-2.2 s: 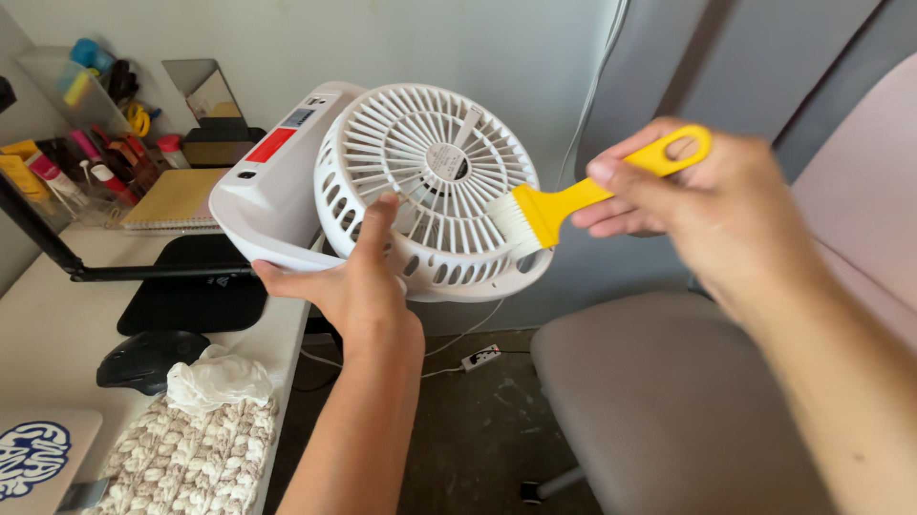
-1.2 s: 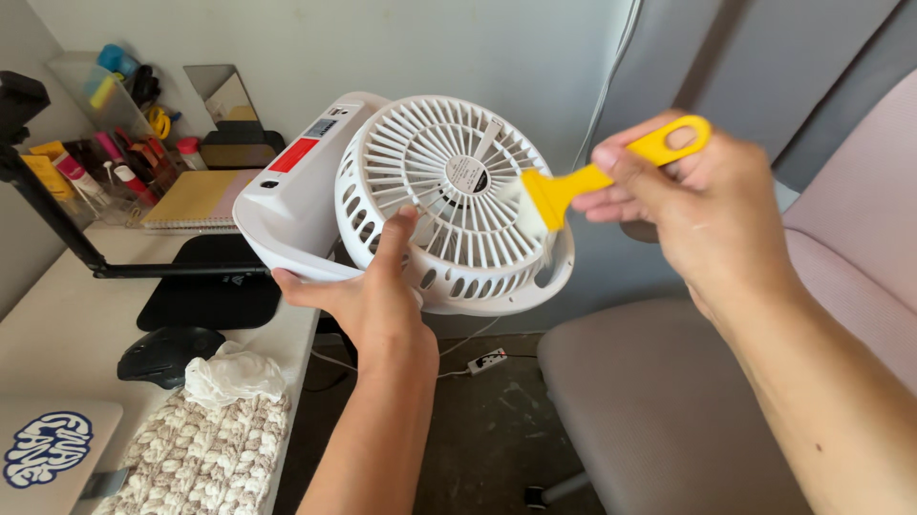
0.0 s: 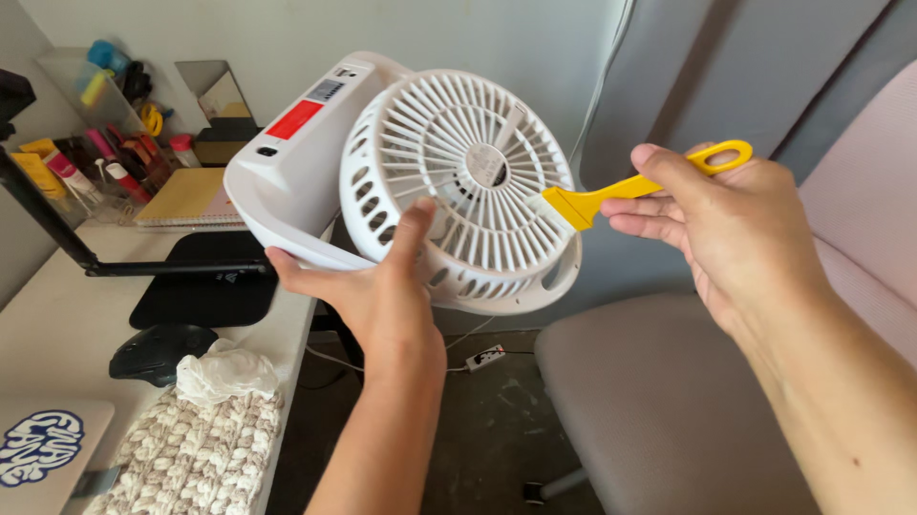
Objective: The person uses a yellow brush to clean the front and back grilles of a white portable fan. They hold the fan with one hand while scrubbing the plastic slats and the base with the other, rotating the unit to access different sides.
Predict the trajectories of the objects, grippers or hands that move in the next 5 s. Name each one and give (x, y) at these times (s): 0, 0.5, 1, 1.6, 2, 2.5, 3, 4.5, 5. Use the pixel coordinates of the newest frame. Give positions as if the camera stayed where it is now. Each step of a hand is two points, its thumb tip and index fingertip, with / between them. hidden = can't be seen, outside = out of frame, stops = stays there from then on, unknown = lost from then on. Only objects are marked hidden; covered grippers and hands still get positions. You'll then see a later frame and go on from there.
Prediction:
white portable fan: (423, 183) (418, 182) (416, 178) (426, 184) (449, 181) (459, 185) (464, 192) (476, 196) (481, 200)
yellow brush with white bristles: (630, 187) (663, 172) (699, 145) (717, 146) (681, 167) (691, 159) (684, 160) (685, 132) (697, 119)
left hand: (427, 212)/(273, 240) (427, 217)/(268, 243) (424, 215)/(262, 240) (432, 224)/(271, 242) (452, 219)/(293, 233) (457, 225)/(304, 234) (462, 229)/(311, 228) (472, 238)/(318, 231) (482, 243)/(322, 224)
right hand: (653, 152)/(654, 167) (694, 132)/(693, 145) (748, 116)/(742, 129) (761, 119)/(751, 127) (728, 140)/(715, 148) (743, 132)/(730, 142) (730, 134)/(717, 140) (729, 86)/(717, 101) (735, 70)/(726, 77)

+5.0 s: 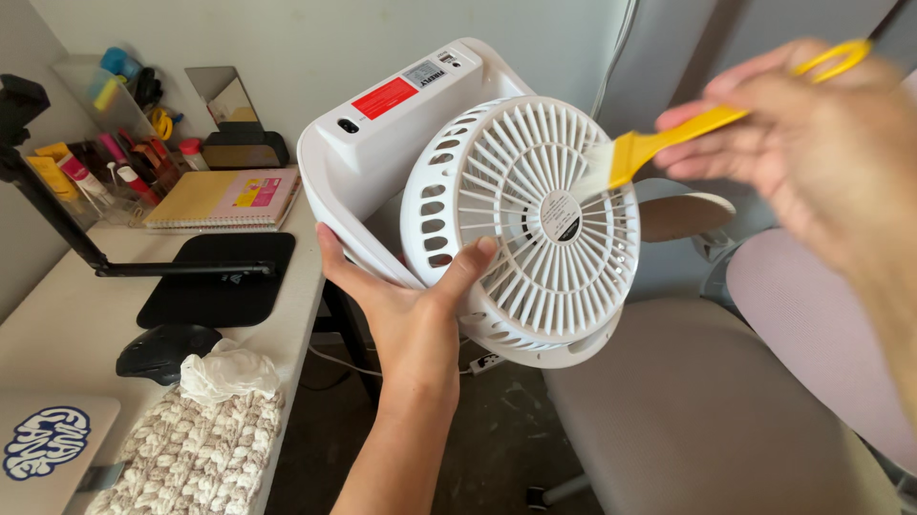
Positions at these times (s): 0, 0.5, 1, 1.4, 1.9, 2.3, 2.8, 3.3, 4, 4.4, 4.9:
white portable fan: (484, 205) (483, 202) (488, 198) (488, 196) (473, 192) (471, 190) (463, 186) (467, 174) (460, 174) (466, 185) (484, 202)
yellow brush with white bristles: (702, 123) (701, 120) (696, 92) (669, 125) (651, 152) (609, 185) (594, 181) (577, 170) (699, 107) (606, 128) (657, 76)
left hand: (486, 247)/(327, 229) (486, 246)/(329, 231) (493, 241)/(330, 218) (501, 238)/(331, 206) (482, 229)/(322, 211) (480, 221)/(319, 202) (468, 215)/(315, 204) (470, 206)/(317, 198) (458, 207)/(306, 200) (477, 216)/(310, 199) (518, 253)/(333, 186)
right hand: (740, 73)/(732, 80) (725, 69)/(711, 74) (700, 52)/(685, 58) (682, 75)/(675, 86) (655, 113)/(650, 121) (606, 158)/(604, 170) (599, 166)/(592, 173) (579, 141)/(577, 151) (698, 84)/(706, 85) (620, 100)/(623, 102) (657, 53)/(668, 44)

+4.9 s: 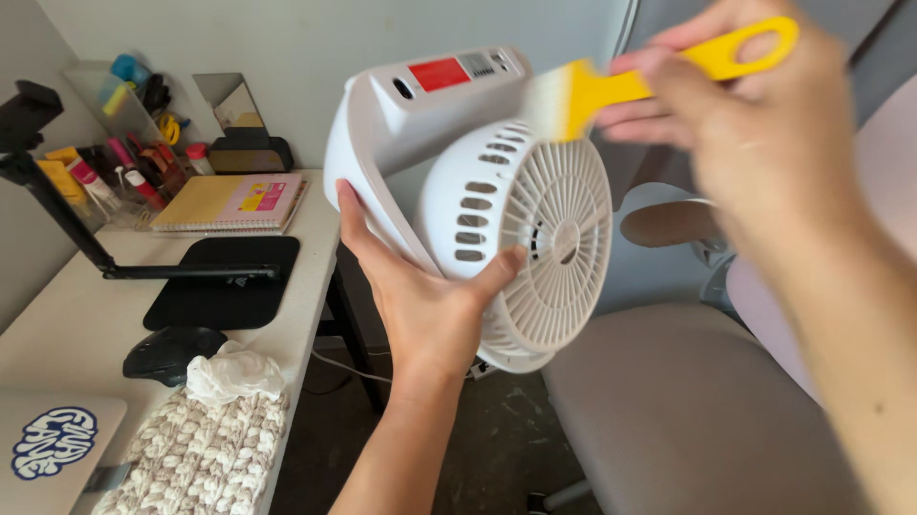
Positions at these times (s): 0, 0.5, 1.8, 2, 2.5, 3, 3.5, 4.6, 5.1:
white portable fan: (480, 207) (535, 236) (532, 238) (542, 239) (543, 252) (523, 260) (493, 228) (540, 216) (524, 270)
yellow brush with white bristles: (645, 82) (550, 66) (665, 55) (688, 29) (694, 37) (650, 73) (680, 122) (696, 105) (531, 101)
left hand: (514, 257)/(332, 193) (558, 275)/(391, 193) (523, 281)/(371, 204) (498, 283)/(376, 213) (488, 291)/(380, 230) (477, 303)/(363, 232) (441, 278)/(332, 222) (399, 239)/(450, 241) (423, 291)/(481, 297)
right hand: (644, 60)/(655, 51) (569, 52)/(563, 47) (694, 37)/(705, 22) (721, 11)/(719, 13) (713, 8)/(709, 9) (674, 45)/(657, 57) (702, 114)/(712, 109) (733, 106)/(675, 124) (569, 253)/(581, 161)

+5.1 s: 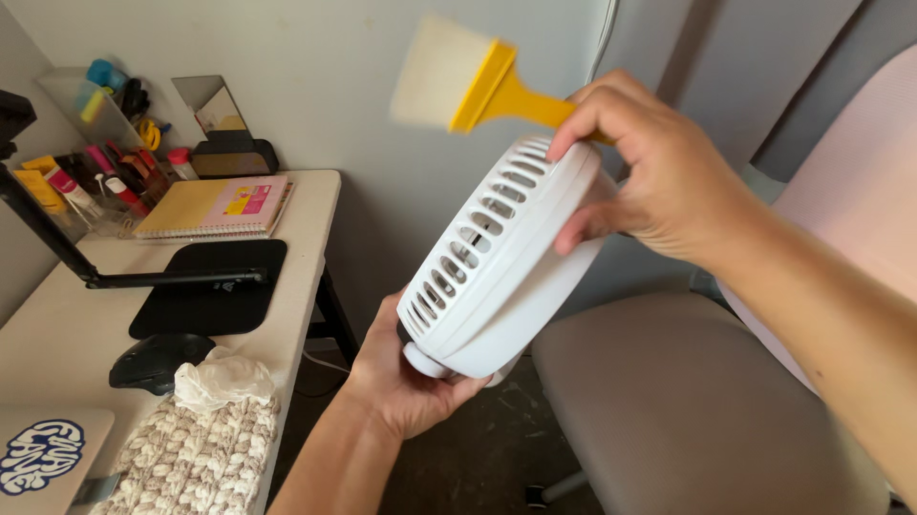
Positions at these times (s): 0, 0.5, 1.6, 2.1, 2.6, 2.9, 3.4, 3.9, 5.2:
white portable fan: (509, 265) (542, 288) (579, 240) (481, 216) (487, 231) (481, 235) (491, 236) (486, 242) (497, 245)
yellow brush with white bristles: (509, 94) (544, 96) (544, 14) (632, 90) (538, 145) (590, 91) (563, 134) (548, 146) (545, 133)
left hand: (410, 289)/(468, 293) (415, 271)/(413, 302) (408, 201)/(434, 248) (378, 184)/(373, 224) (392, 208)/(379, 241) (381, 210)/(374, 244) (385, 205)/(386, 245) (384, 210)/(384, 248) (391, 209)/(394, 248)
right hand: (551, 247)/(561, 154) (563, 150)/(591, 165) (602, 21)/(599, 67) (695, 86)/(705, 64) (564, 127)/(572, 107) (627, 79)/(628, 58) (617, 123)/(613, 106) (606, 131)/(595, 119) (591, 112)/(582, 99)

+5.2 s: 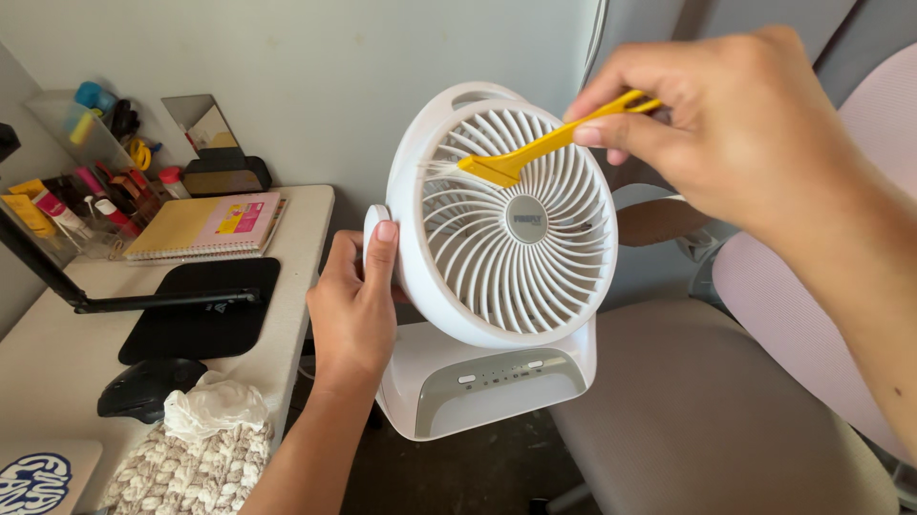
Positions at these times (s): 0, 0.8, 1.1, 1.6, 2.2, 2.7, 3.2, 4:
yellow brush with white bristles: (540, 147) (493, 138) (502, 150) (510, 165) (510, 169) (522, 157) (537, 152) (565, 133)
left hand: (388, 224)/(392, 263) (397, 230)/(393, 267) (406, 235)/(396, 271) (416, 233)/(392, 265) (422, 228)/(399, 265) (414, 230)/(394, 264) (426, 238)/(398, 269) (426, 243)/(399, 268)
right hand: (587, 126)/(577, 113) (493, 112)/(499, 100) (491, 126)/(510, 114) (503, 148)/(518, 130) (499, 157)/(531, 154) (531, 145)/(557, 149) (543, 112)/(563, 123) (570, 90)/(562, 112)

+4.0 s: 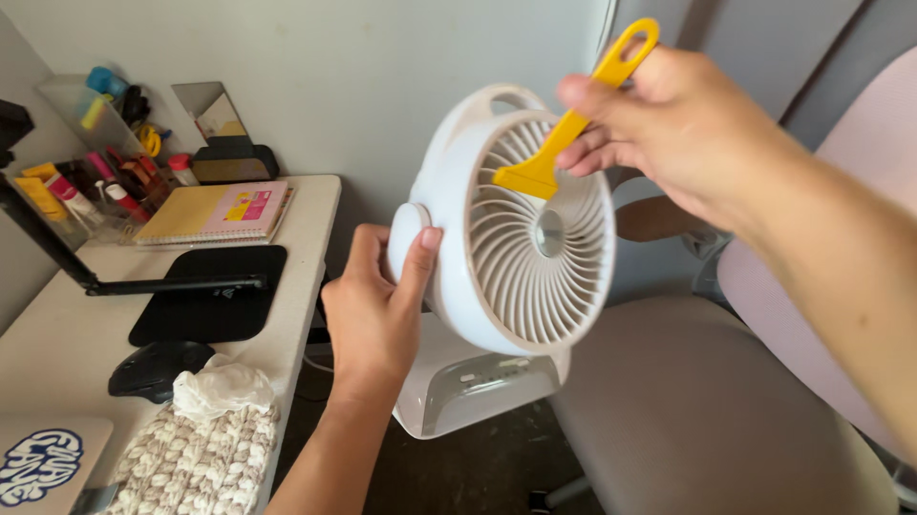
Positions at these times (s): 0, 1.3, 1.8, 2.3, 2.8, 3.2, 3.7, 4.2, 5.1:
white portable fan: (502, 260) (459, 189) (459, 189) (467, 188) (460, 188) (465, 194) (469, 194) (463, 192) (437, 175)
yellow brush with white bristles: (570, 124) (655, 74) (661, 47) (629, 71) (630, 74) (641, 72) (643, 70) (655, 80) (726, 81)
left hand: (430, 234)/(402, 259) (305, 195)/(345, 233) (310, 191)/(345, 232) (318, 189)/(352, 227) (309, 193)/(343, 229) (318, 199)/(348, 237) (315, 199)/(350, 236) (317, 194)/(346, 234) (312, 181)/(330, 217)
right hand: (576, 81)/(568, 104) (665, 28)/(687, 32) (689, 13)/(678, 12) (633, 27)/(658, 32) (638, 37)/(650, 51) (654, 43)/(667, 54) (660, 28)/(672, 32) (698, 21)/(656, 67) (786, 41)/(759, 47)

